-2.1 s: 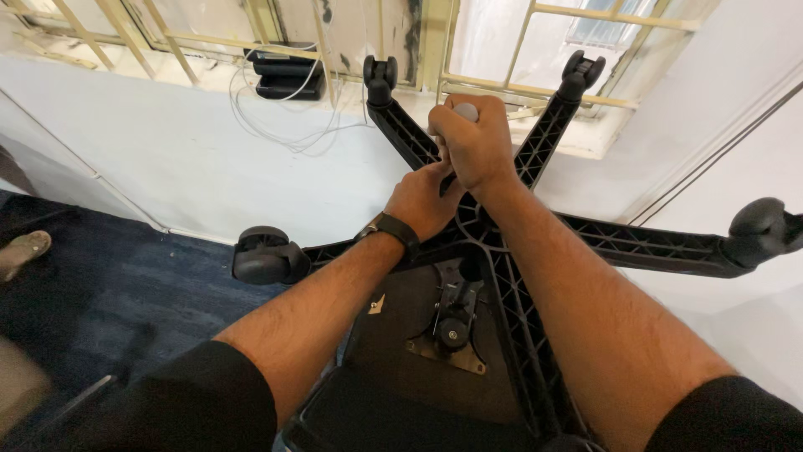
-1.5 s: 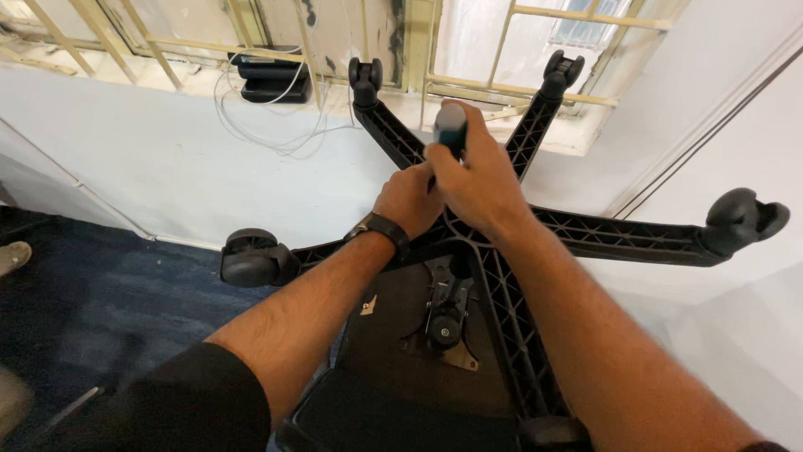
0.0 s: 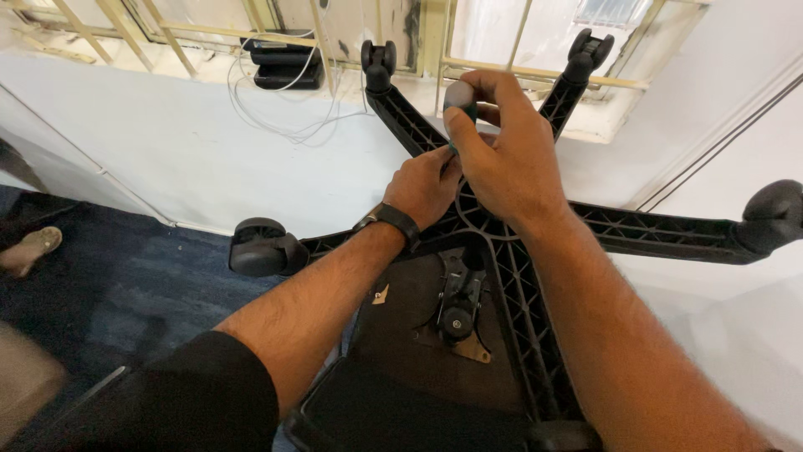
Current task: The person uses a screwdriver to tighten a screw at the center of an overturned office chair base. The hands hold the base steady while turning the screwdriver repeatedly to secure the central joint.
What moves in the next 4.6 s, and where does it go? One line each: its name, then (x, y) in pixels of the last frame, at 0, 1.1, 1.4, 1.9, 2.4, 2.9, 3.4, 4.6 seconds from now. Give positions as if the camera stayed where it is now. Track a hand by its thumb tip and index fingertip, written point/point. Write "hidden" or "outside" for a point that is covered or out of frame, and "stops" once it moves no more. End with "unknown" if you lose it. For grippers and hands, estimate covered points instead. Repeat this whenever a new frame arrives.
right hand: (450, 115)/(468, 84) (436, 101)/(475, 86) (445, 109)/(465, 80) (446, 104)/(479, 86) (453, 105)/(461, 73) (443, 100)/(487, 100) (448, 103)/(467, 56) (446, 118)/(479, 96)

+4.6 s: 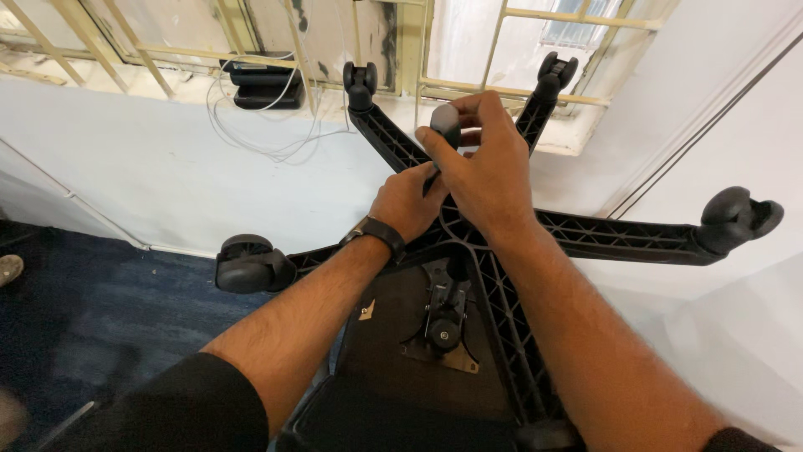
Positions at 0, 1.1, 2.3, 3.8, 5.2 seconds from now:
teal screwdriver with gray cap: (442, 137) (437, 136) (450, 149) (464, 145) (463, 157)
left hand: (448, 181)/(443, 173) (443, 189)/(437, 188) (447, 189)/(436, 193) (456, 185)/(448, 179) (457, 188)/(452, 178)
right hand: (424, 135)/(453, 113) (405, 132)/(442, 92) (425, 138)/(468, 126) (450, 144)/(471, 132) (459, 172)/(490, 131)

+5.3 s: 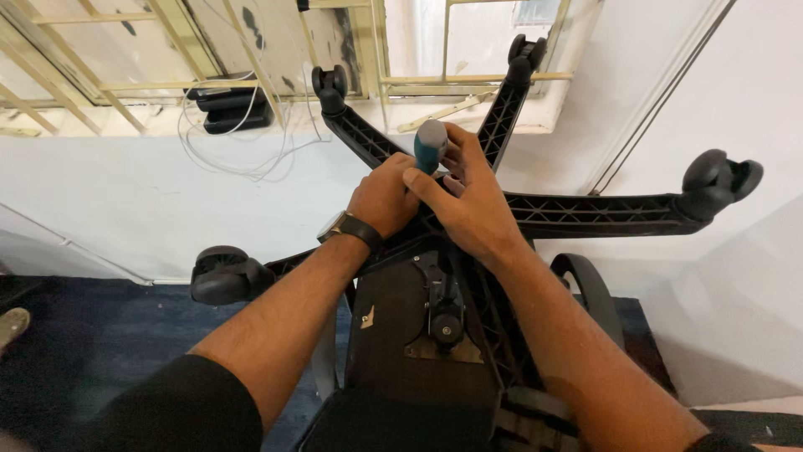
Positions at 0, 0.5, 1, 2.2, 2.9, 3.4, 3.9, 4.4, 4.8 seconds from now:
teal screwdriver with gray cap: (428, 153) (411, 139) (411, 130) (410, 126) (397, 137) (394, 138) (414, 132) (408, 132) (400, 127)
left hand: (424, 178)/(427, 170) (424, 176)/(418, 170) (428, 174)/(417, 175) (420, 183)/(413, 164) (427, 175)/(411, 167) (424, 175)/(413, 162) (424, 174)/(419, 167) (415, 176)/(411, 186) (414, 184)/(408, 174)
right hand: (414, 176)/(442, 125) (408, 154)/(421, 107) (415, 134)/(391, 98) (387, 125)/(388, 83) (376, 129)/(394, 103) (378, 135)/(386, 92) (400, 122)/(429, 108) (375, 149)/(393, 111) (383, 138)/(398, 115)

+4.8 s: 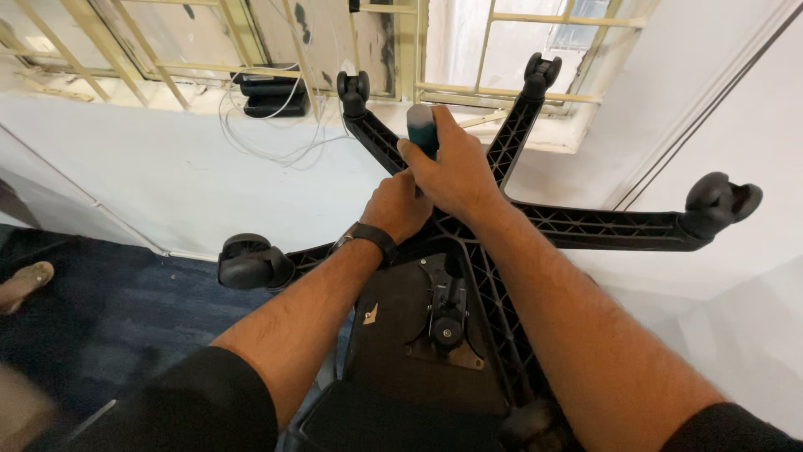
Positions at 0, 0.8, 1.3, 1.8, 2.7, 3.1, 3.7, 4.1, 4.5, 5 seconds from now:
teal screwdriver with gray cap: (423, 138) (419, 139) (406, 133) (411, 113) (433, 136) (424, 147) (427, 129) (429, 131) (426, 138) (429, 153)
left hand: (428, 193)/(424, 183) (424, 188)/(419, 184) (429, 177)/(429, 158) (433, 181)/(427, 166) (433, 191)/(427, 182) (436, 187)/(427, 165) (435, 190)/(431, 163) (441, 186)/(431, 166) (431, 183)/(425, 181) (438, 180)/(433, 172)
right hand: (406, 146)/(423, 127) (416, 159)/(427, 108) (405, 114)/(395, 98) (383, 95)/(419, 93) (401, 110)/(417, 130) (432, 120)/(415, 122) (411, 113)/(406, 110) (405, 112)/(424, 116) (394, 108)/(411, 142) (415, 120)/(423, 125)

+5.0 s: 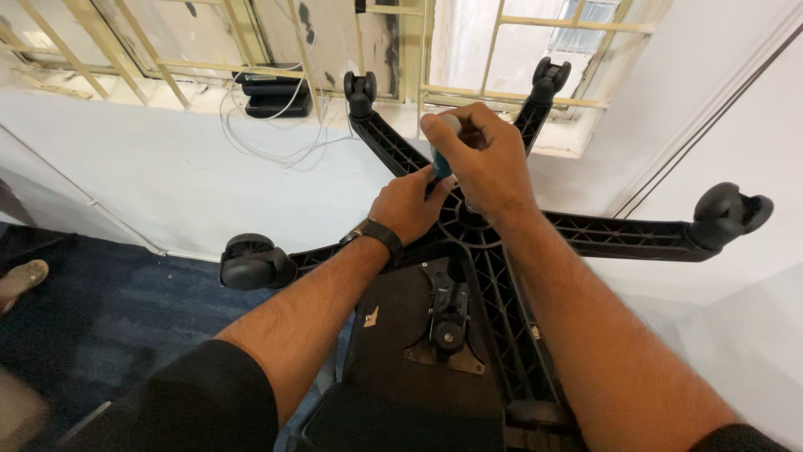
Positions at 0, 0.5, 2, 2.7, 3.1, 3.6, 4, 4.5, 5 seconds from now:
teal screwdriver with gray cap: (443, 156) (449, 147) (439, 130) (467, 163) (468, 164) (467, 164) (457, 165) (459, 156) (453, 161)
right hand: (429, 123)/(436, 127) (423, 128)/(418, 134) (410, 100)/(425, 143) (463, 132)/(485, 146) (465, 137)/(462, 144) (453, 141)/(462, 156) (461, 147)/(480, 116) (462, 107)/(471, 118) (442, 154)/(470, 142)

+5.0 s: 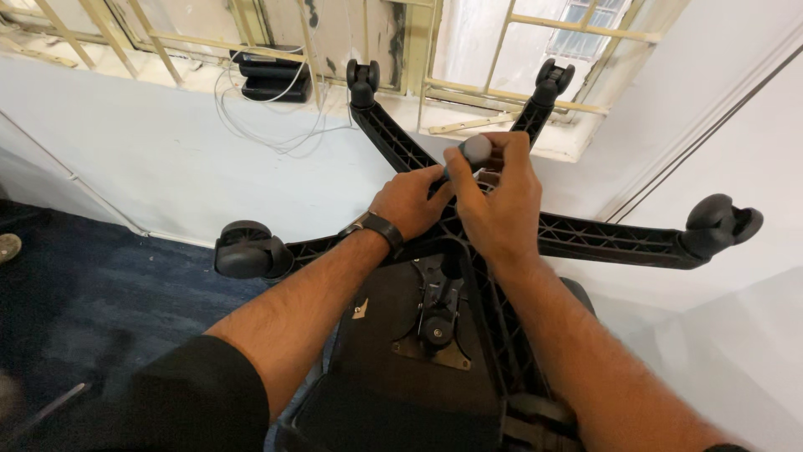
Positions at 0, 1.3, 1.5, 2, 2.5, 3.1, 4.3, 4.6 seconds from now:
teal screwdriver with gray cap: (464, 159) (436, 126) (425, 115) (426, 120) (434, 126) (455, 142) (440, 125) (440, 120)
left hand: (456, 185)/(445, 181) (448, 184)/(441, 158) (446, 180)/(437, 156) (444, 180)/(435, 163) (438, 186)/(434, 175) (446, 176)/(445, 167) (450, 185)/(439, 173) (448, 187)/(434, 181)
right hand: (454, 152)/(482, 141) (412, 118)/(438, 110) (403, 109)/(441, 89) (401, 114)/(437, 94) (410, 115)/(443, 100) (441, 144)/(462, 126) (408, 110)/(414, 122) (406, 87)/(428, 125)

